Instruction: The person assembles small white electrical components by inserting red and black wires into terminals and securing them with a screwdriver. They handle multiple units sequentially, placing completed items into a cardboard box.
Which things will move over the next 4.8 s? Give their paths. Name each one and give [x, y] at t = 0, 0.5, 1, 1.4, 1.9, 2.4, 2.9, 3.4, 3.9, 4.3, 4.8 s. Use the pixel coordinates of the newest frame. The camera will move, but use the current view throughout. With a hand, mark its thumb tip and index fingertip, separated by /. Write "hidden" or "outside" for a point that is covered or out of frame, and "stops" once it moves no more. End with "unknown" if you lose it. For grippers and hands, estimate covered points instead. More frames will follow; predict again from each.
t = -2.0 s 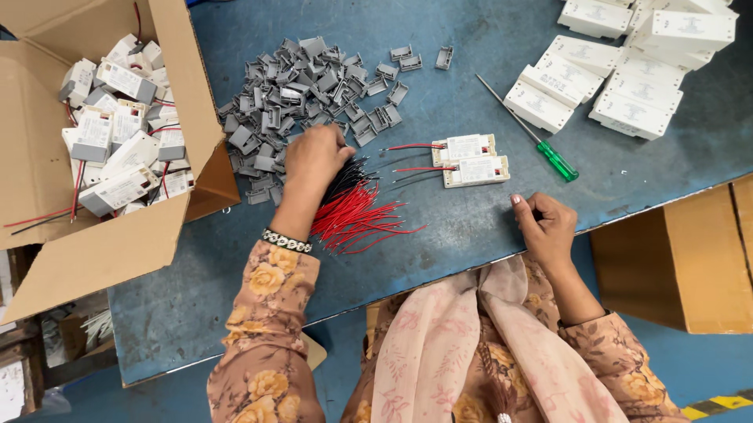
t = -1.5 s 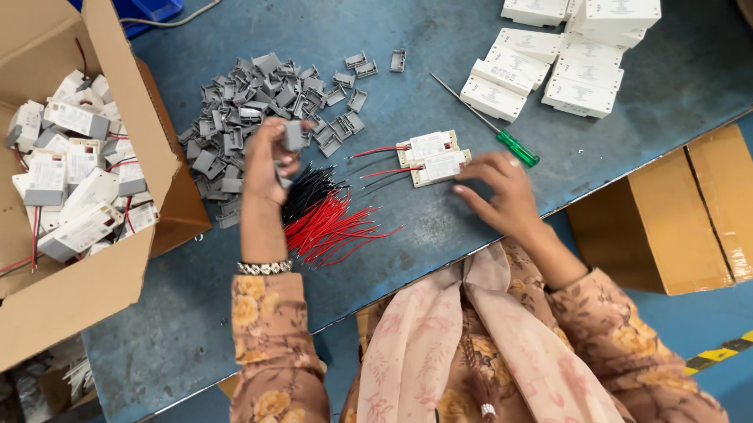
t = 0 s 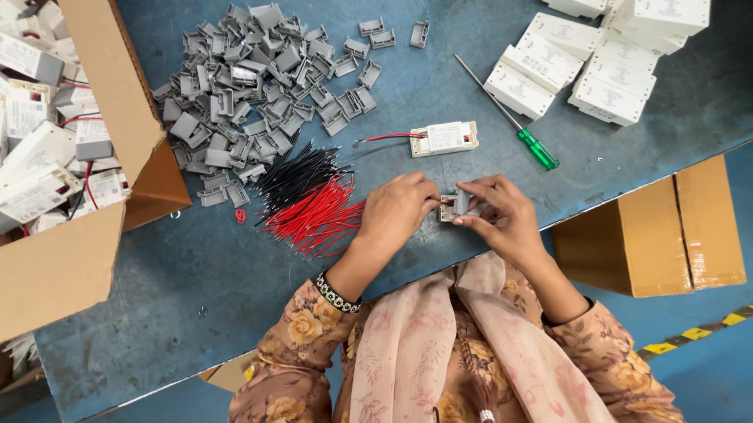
white driver module with red and black wires: [468, 208] [484, 212] [486, 215] [494, 216] [483, 215] [497, 220] [53, 58] [8, 116] stops
white driver module with red and black wires: [445, 139] [445, 139] [445, 139] [445, 139] [445, 139] [445, 139] [445, 139] [440, 137] [467, 217] [483, 215] [473, 216]
gray plastic end cap: [462, 202] [468, 214] [464, 216] [468, 216] [466, 216] [358, 201] [197, 179] outside hidden hidden hidden
gray plastic end cap: hidden hidden hidden hidden hidden hidden hidden hidden hidden [444, 233] [488, 213]
left hand: [439, 204]/[435, 199] [446, 215]/[442, 207] [448, 220]/[441, 213] [447, 220]/[438, 213] [450, 219]/[436, 209] [453, 224]/[444, 212] [29, 159]/outside [415, 160]/[400, 121] [453, 231]/[446, 199] [419, 177]/[451, 169] [454, 215]/[452, 196]
right hand: [458, 220]/[460, 184] [466, 233]/[459, 198] [467, 232]/[460, 203] [550, 181]/[532, 216] [518, 135]/[513, 180] [491, 183]/[485, 220] [582, 183]/[562, 231] [512, 204]/[510, 237] [473, 233]/[473, 211] [456, 257]/[466, 228] [486, 229]/[490, 199]

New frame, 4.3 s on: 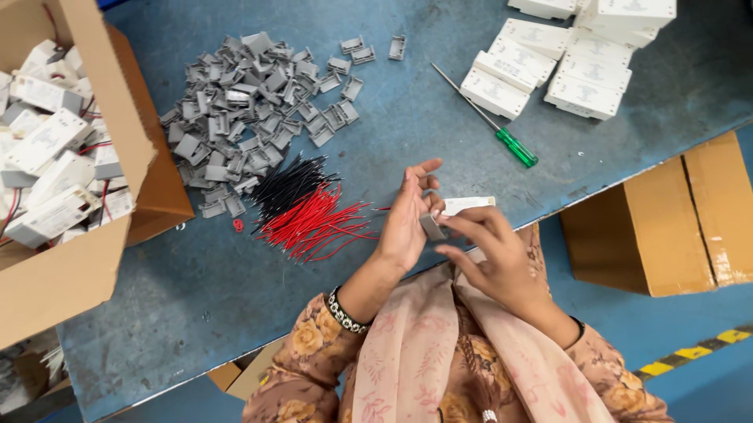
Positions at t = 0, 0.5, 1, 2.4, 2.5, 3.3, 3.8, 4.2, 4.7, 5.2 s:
white driver module with red and black wires: [467, 207] [459, 209] [467, 202] [476, 209] [484, 207] [466, 198] [99, 59] [77, 139] stops
gray plastic end cap: [432, 226] [476, 209] [458, 215] [461, 212] [460, 211] [445, 201] [73, 111] [62, 128] [48, 149] [48, 149]
white driver module: [493, 93] [493, 93] [493, 93] [493, 93] [493, 93] [493, 93] [493, 93] [493, 93] [493, 93] [489, 73]
left hand: [406, 174]/[438, 167] [441, 209]/[439, 192] [435, 217]/[428, 209] [431, 208]/[424, 192] [431, 208]/[425, 188] [442, 225]/[441, 185] [94, 163]/outside [188, 209]/[158, 200] [446, 170]/[448, 155] [439, 155]/[439, 136]
right hand: [444, 249]/[451, 219] [476, 224]/[479, 195] [459, 233]/[456, 202] [505, 148]/[489, 196] [443, 152]/[446, 194] [495, 175]/[485, 208] [552, 197]/[539, 235] [546, 189]/[535, 222] [517, 192]/[517, 208] [461, 94]/[501, 30]

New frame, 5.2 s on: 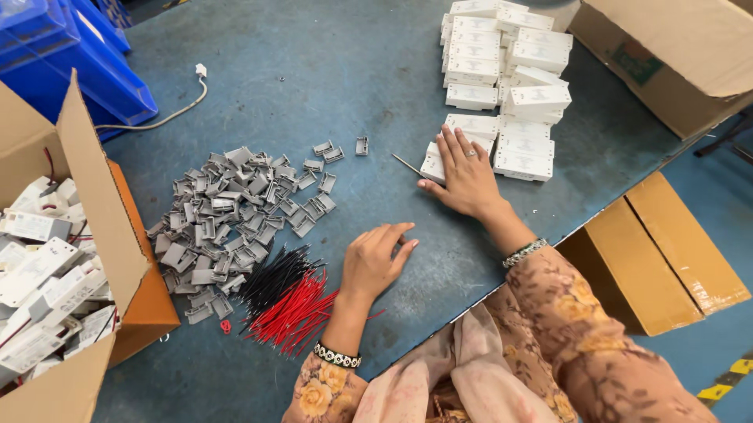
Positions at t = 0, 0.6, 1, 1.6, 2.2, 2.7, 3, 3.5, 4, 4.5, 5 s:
green-handled screwdriver: [421, 175] [439, 217] [452, 228] stops
white driver module: [441, 168] [439, 187] [445, 196] [439, 198] [440, 202] [432, 205] stops
white driver module: [454, 172] [453, 174] [452, 176] [457, 178] [453, 180] [441, 186] stops
white driver module: [464, 153] [464, 153] [464, 153] [464, 153] [464, 153] [460, 125] [448, 146] [492, 128] [487, 136] [461, 170] [459, 169]
white driver module: [473, 125] [473, 125] [473, 125] [473, 125] [473, 125] [469, 107] [451, 127] [465, 125] [460, 137] [473, 150] [447, 120]
right hand: [422, 187]/[442, 135] [429, 191]/[433, 154] [443, 190]/[461, 158] [441, 195]/[449, 174] [449, 190]/[458, 171] [453, 134]/[458, 101] [434, 155]/[431, 119] [513, 102]/[463, 87] [505, 102]/[464, 97] [452, 139]/[440, 141] [464, 115]/[468, 99]

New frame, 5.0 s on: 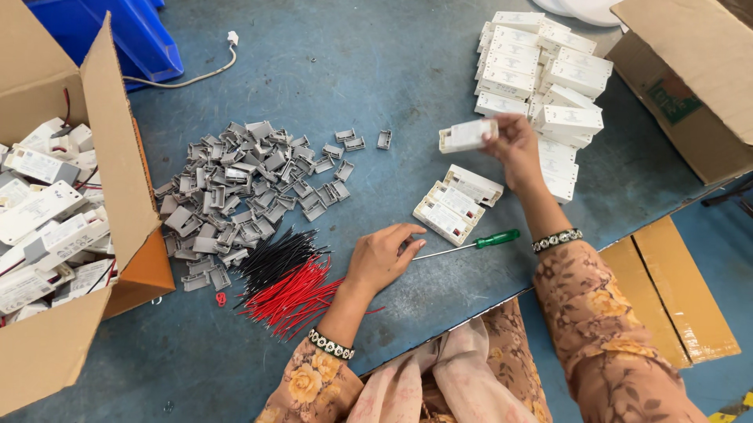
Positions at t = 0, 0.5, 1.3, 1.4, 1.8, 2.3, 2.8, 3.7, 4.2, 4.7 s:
green-handled screwdriver: [467, 246] [467, 246] [451, 261] [456, 269] [479, 278] stops
white driver module: [442, 222] [442, 222] [432, 237] [430, 245] [440, 288] [430, 286] [425, 284] [415, 289] stops
white driver module: [455, 206] [455, 206] [441, 221] [438, 227] [448, 262] [436, 260] [429, 259] [421, 259] stops
white driver module: [473, 186] [468, 186] [444, 200] [437, 207] [424, 241] [425, 236] [422, 233] stops
white driver module: [468, 136] [467, 158] [445, 177] [435, 182] [422, 220] [415, 215] [409, 220] stops
white driver module: [558, 172] [558, 172] [558, 172] [558, 172] [558, 172] [540, 182] [554, 209] [452, 275] [412, 188] [411, 185]
white driver module: [557, 189] [557, 189] [557, 189] [557, 189] [557, 189] [541, 202] [590, 227] [491, 261] [524, 236] [463, 146]
white driver module: [554, 150] [554, 150] [554, 150] [554, 150] [554, 150] [545, 156] [539, 160] stops
left hand: [422, 242]/[421, 231] [426, 246]/[424, 235] [427, 248]/[424, 233] [424, 244]/[421, 226] [430, 243]/[410, 201] [436, 249]/[426, 218] [446, 270]/[440, 240] [453, 288]/[444, 248] [408, 201]/[392, 177] [405, 238]/[388, 206]
right hand: [486, 134]/[492, 118] [480, 190]/[474, 180] [447, 258]/[438, 184] [444, 266]/[426, 193] [470, 237]/[464, 186] [526, 212]/[547, 173] [607, 223]/[556, 192] [509, 245]/[477, 241] [529, 226]/[545, 194] [478, 164]/[493, 154]

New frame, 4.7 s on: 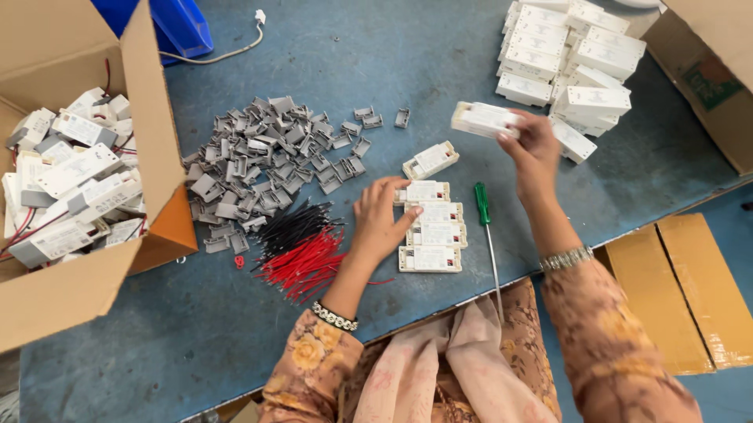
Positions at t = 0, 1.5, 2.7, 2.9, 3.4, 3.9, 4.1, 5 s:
green-handled screwdriver: [488, 240] [488, 240] [486, 254] [483, 254] [533, 238] [535, 234] [535, 233] [533, 243]
white driver module: [434, 213] [432, 214] [427, 226] stops
white driver module: [431, 160] [421, 174] [415, 186] stops
white driver module: [486, 121] [420, 156] [411, 167] stops
small bunch of black wires: hidden hidden hidden hidden hidden [280, 230] [285, 228] [274, 209]
left hand: [422, 212]/[408, 180] [385, 156]/[390, 140] outside/[431, 400] outside/[411, 374] [259, 233]/[259, 224] [269, 229]/[272, 222] [283, 230]/[278, 220] [278, 219]/[272, 210]
right hand: [500, 141]/[516, 131] [444, 145]/[430, 135] [482, 240]/[486, 225] [484, 241]/[488, 227] [537, 218]/[533, 210] [540, 225]/[536, 217] [543, 227]/[540, 219] [556, 228]/[545, 229]

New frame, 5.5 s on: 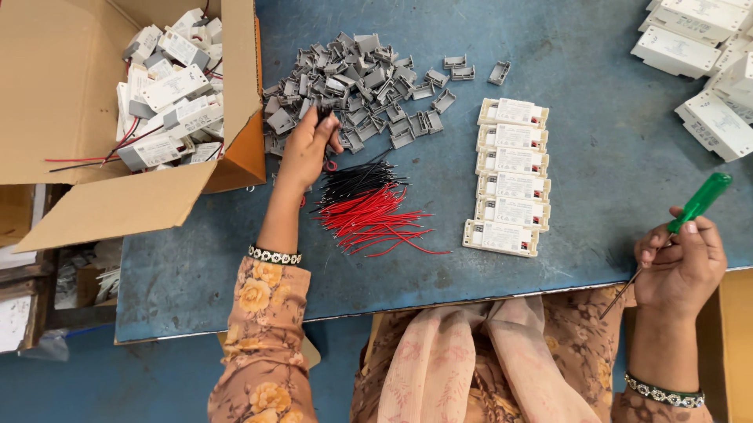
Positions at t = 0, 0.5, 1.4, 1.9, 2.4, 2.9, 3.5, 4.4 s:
green-handled screwdriver: [665, 241] [671, 242] [710, 238] [669, 238] [603, 226] [590, 232] [574, 244] [566, 254]
small bunch of black wires: [326, 127] [435, 148] [475, 182] [470, 222] [473, 236] [475, 240] [479, 244] [486, 247]
left hand: [331, 118]/[335, 127] [456, 142]/[437, 161] [483, 190]/[471, 184] [470, 239]/[464, 230] [474, 248]/[468, 235] [476, 250]/[470, 239] [478, 253]/[471, 239] [481, 260]/[473, 244]
right hand: [687, 229]/[673, 227] [688, 231]/[678, 228] outside/[704, 240] outside/[736, 214] [721, 224]/[657, 227] [715, 231]/[638, 235] [700, 261]/[611, 256] [667, 280]/[598, 272]

